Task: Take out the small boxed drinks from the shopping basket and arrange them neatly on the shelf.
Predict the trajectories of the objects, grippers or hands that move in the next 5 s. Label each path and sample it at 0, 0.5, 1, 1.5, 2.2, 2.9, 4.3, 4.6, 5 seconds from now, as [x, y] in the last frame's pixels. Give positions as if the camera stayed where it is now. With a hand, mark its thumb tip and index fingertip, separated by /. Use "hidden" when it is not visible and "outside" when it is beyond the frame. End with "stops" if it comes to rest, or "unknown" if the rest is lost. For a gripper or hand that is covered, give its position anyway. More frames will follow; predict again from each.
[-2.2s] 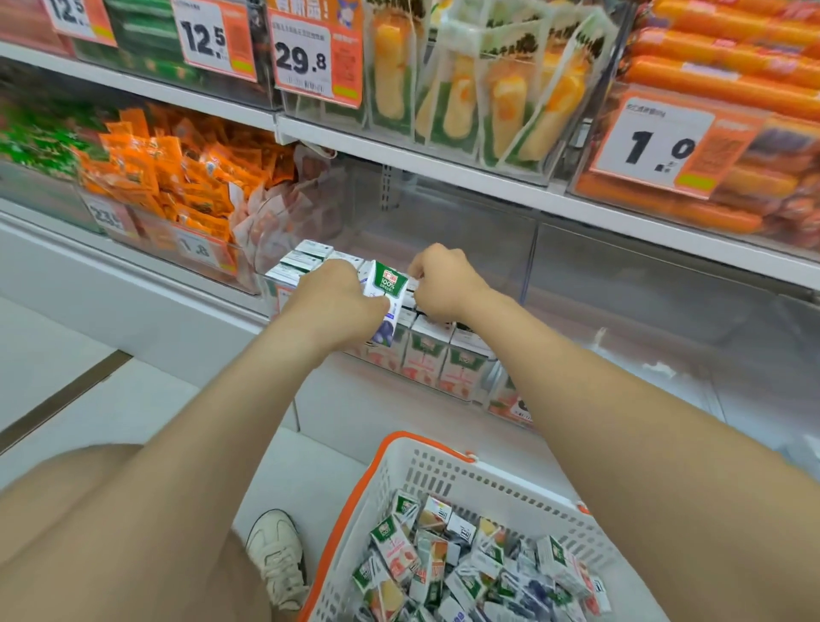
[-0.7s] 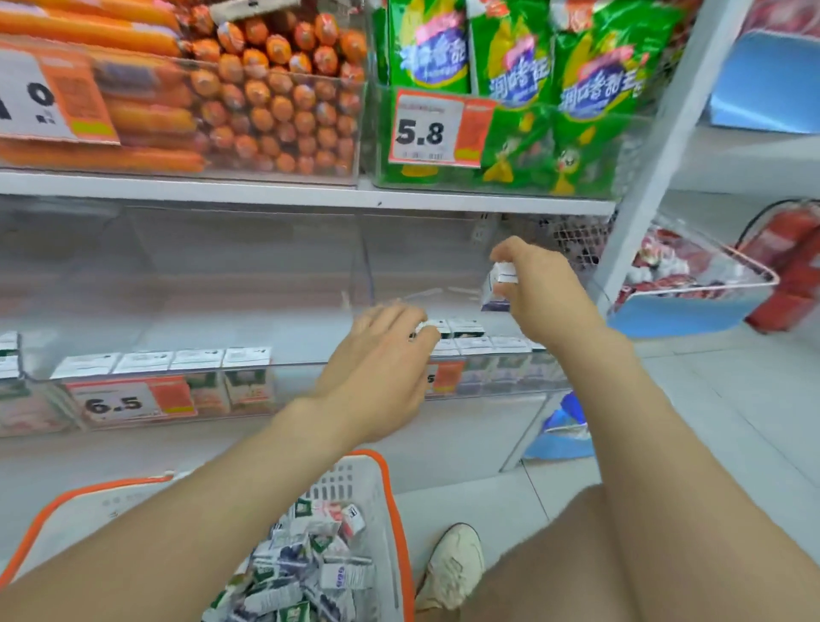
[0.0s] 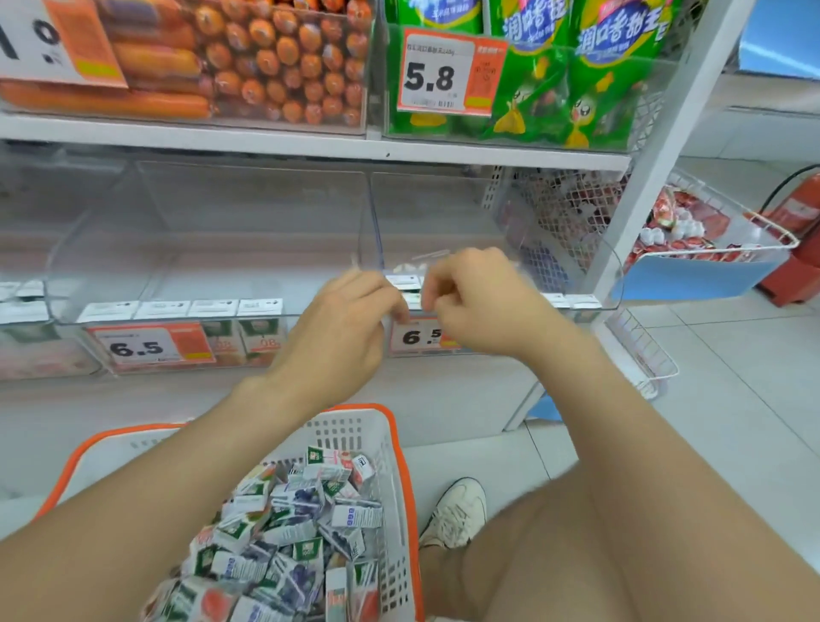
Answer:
orange juice carton: [255, 484] [255, 484] [255, 484] [255, 494] [209, 466] [287, 266] [301, 329] stops
purple grape juice carton: hidden hidden hidden [326, 527] [253, 462] [354, 241] [534, 274] hidden hidden
left hand: [362, 321]/[397, 319] [240, 496]/[260, 500] [238, 530]/[264, 469] [233, 514]/[249, 490] [215, 425]/[222, 418] [275, 256]/[286, 233] [463, 310]/[476, 298] [456, 315]/[473, 298] [355, 375]/[377, 386]
right hand: [459, 303]/[431, 312] [327, 501]/[321, 513] [356, 519]/[332, 488] [348, 528]/[327, 498] [257, 431]/[239, 411] [364, 222]/[374, 188] [545, 285]/[534, 262] [548, 292]/[532, 280] [401, 413]/[401, 428]

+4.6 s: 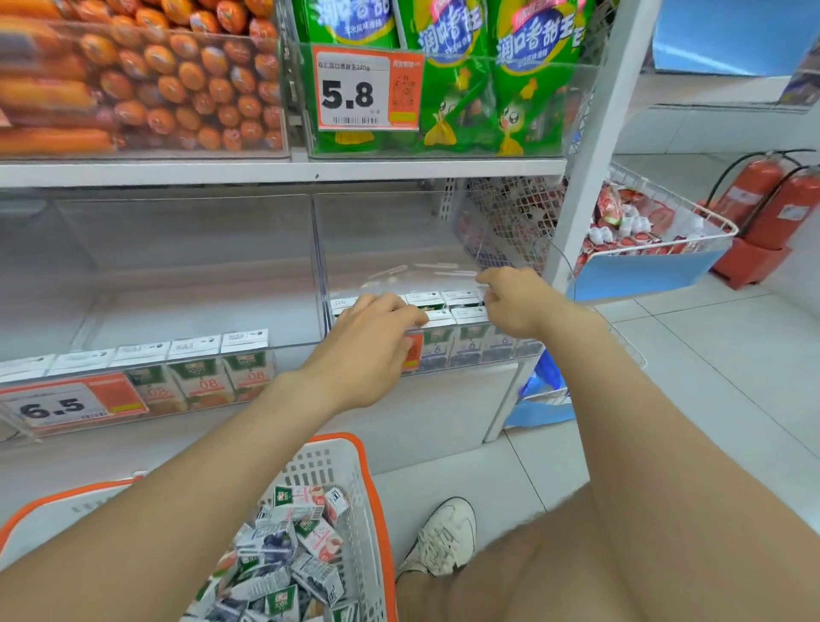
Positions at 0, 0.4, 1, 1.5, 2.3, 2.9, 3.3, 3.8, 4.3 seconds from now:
purple grape juice carton: outside outside outside outside [226, 549] [197, 445] [197, 415] [295, 310] [515, 258]
orange juice carton: outside outside outside outside [263, 536] [266, 287] [290, 359] stops
left hand: [407, 334]/[424, 314] [300, 410]/[323, 419] outside/[262, 606] outside [198, 529]/[212, 525] [177, 452]/[181, 407] [179, 403]/[163, 383] [261, 271]/[256, 270] [431, 319]/[441, 304]
right hand: [502, 299]/[486, 288] [353, 445]/[355, 462] [327, 604]/[322, 616] outside [252, 527]/[245, 480] [261, 293]/[252, 251] [310, 326]/[273, 320] [259, 325]/[253, 260] [525, 267]/[514, 241]

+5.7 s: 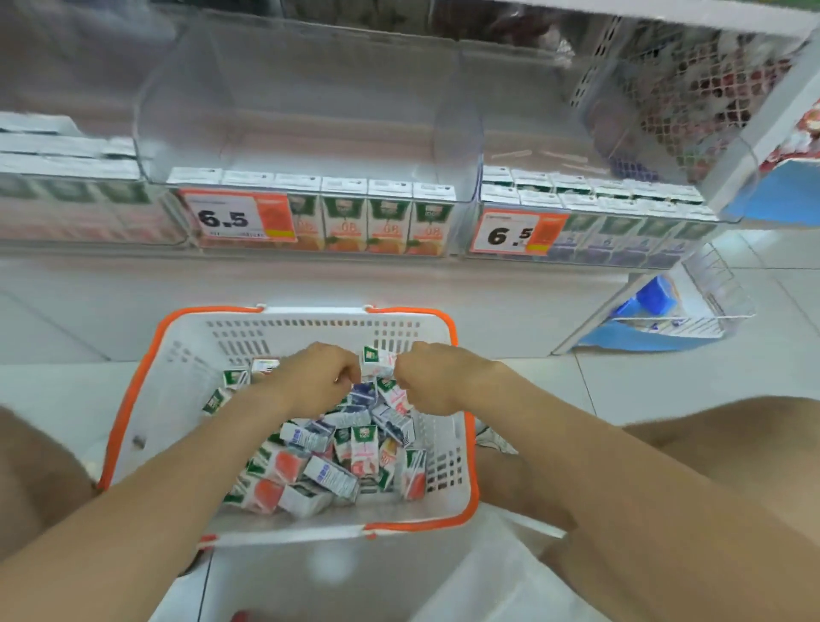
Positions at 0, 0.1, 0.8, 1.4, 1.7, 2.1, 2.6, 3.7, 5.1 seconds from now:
purple grape juice carton: [360, 396] [360, 396] [360, 396] [321, 387] [320, 407] [329, 393] [232, 320] [35, 186] [528, 96]
pink peach juice carton: [379, 363] [379, 363] [379, 363] [366, 391] [373, 402] [369, 366] [288, 288] hidden hidden
left hand: [339, 374]/[356, 379] [335, 387]/[348, 389] [338, 407]/[341, 376] [323, 399]/[321, 375] [325, 425]/[326, 389] [326, 367]/[318, 369] [235, 273]/[223, 282] outside/[16, 122] [489, 182]/[483, 123]
right hand: [422, 379]/[427, 387] [420, 385]/[419, 394] [393, 391]/[384, 350] [382, 398]/[372, 362] [373, 402]/[369, 371] [360, 355]/[366, 336] [265, 262]/[260, 249] [90, 118]/[79, 120] [551, 72]/[543, 58]

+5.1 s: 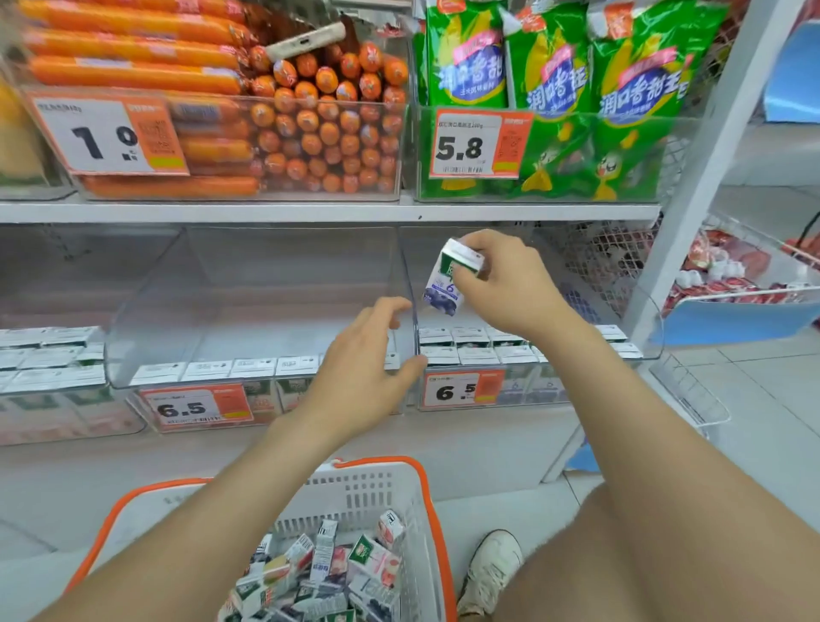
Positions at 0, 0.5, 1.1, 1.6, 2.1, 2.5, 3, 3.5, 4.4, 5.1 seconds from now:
purple grape juice carton: [451, 277] [430, 323] [439, 319] stops
orange juice carton: hidden hidden hidden hidden [273, 593] [257, 598] [258, 613] [249, 581] [49, 402] [69, 400]
pink peach juice carton: outside outside outside outside outside outside [345, 599] [296, 554] [46, 299] hidden
left hand: [424, 356]/[412, 307] [430, 363]/[418, 312] [307, 459]/[315, 454] [246, 617]/[267, 569] [261, 620]/[263, 585] [265, 613]/[258, 592] [252, 558]/[232, 602] [255, 541]/[243, 544] outside outside/[4, 363]
right hand: [462, 265]/[455, 253] [443, 317]/[424, 306] [348, 466]/[367, 487] [359, 584]/[354, 596] outside outside/[335, 620] outside [272, 533]/[280, 505] [58, 300]/[27, 264] [98, 332]/[103, 338]

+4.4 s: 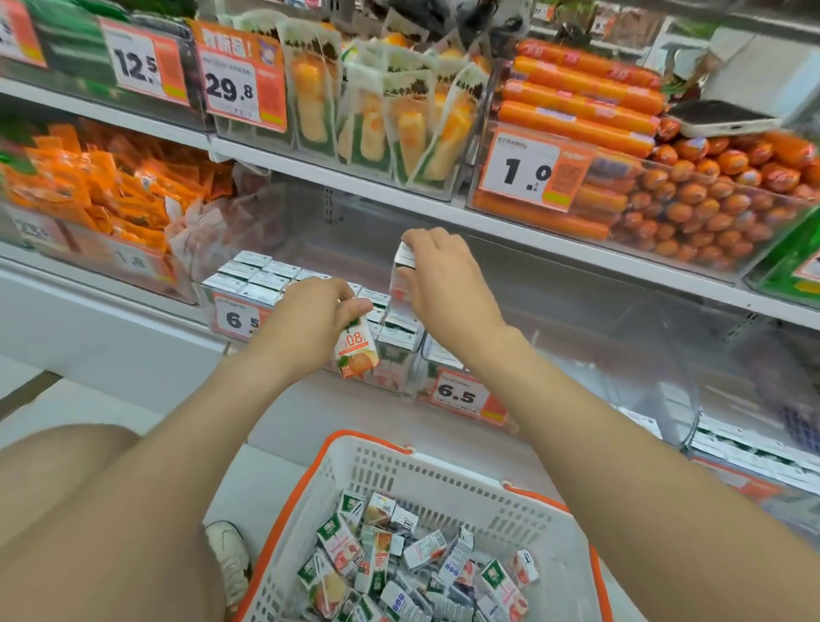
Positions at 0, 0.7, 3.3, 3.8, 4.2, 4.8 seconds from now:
orange juice carton: [355, 346] [366, 349] [449, 341] stops
pink peach juice carton: [404, 273] hidden hidden [404, 306] stops
pink peach juice carton: hidden hidden outside outside [423, 593] [491, 472]
purple grape juice carton: hidden hidden outside outside [461, 596] [540, 483]
left hand: [365, 298]/[354, 314] [371, 301]/[373, 314] [349, 614]/[374, 596] [379, 615]/[395, 590] [414, 574]/[419, 550] [474, 416]/[478, 416]
right hand: [417, 279]/[410, 245] [416, 308]/[406, 311] outside outside outside/[462, 609] [555, 476]/[526, 410]

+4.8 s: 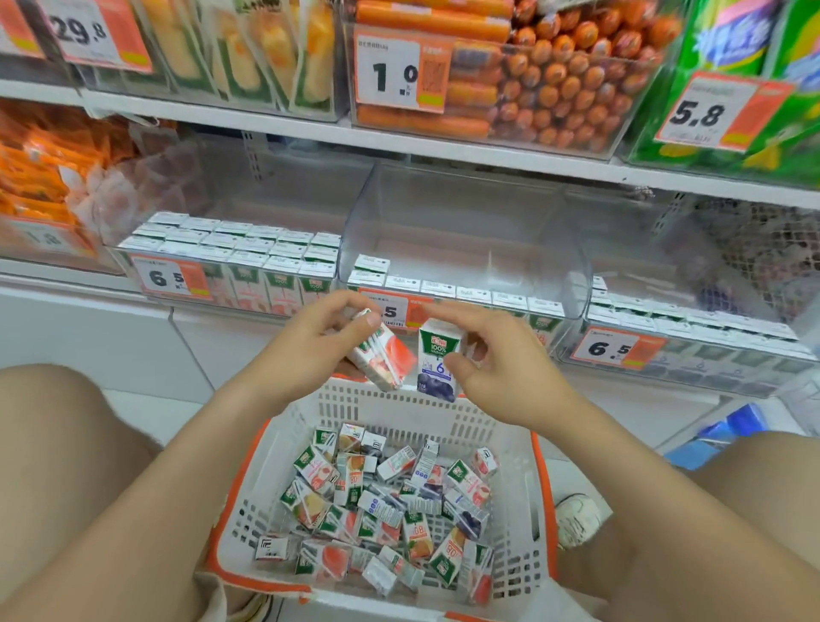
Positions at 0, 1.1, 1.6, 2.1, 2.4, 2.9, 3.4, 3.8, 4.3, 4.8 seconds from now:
pink peach juice carton: [381, 351] [580, 275] [560, 271] [416, 263] [299, 212] [207, 188] [185, 208] stops
purple grape juice carton: [438, 360] [634, 279] [629, 283] [623, 286] [623, 286] hidden hidden hidden hidden hidden
left hand: [377, 316]/[385, 317] [586, 265]/[598, 234] [558, 250]/[557, 220] [407, 224]/[419, 215] [244, 199]/[244, 198] [213, 238]/[185, 221] [209, 244]/[184, 235] [243, 304]/[226, 305] [307, 447]/[309, 457] [312, 480]/[337, 447]
right hand: [457, 355]/[424, 303] [643, 280]/[629, 256] [623, 221]/[600, 227] [423, 247]/[421, 225] [304, 213]/[313, 185] [207, 188]/[216, 185] [208, 207]/[206, 218] [251, 282]/[253, 290] [388, 448]/[388, 458] [385, 497]/[354, 446]

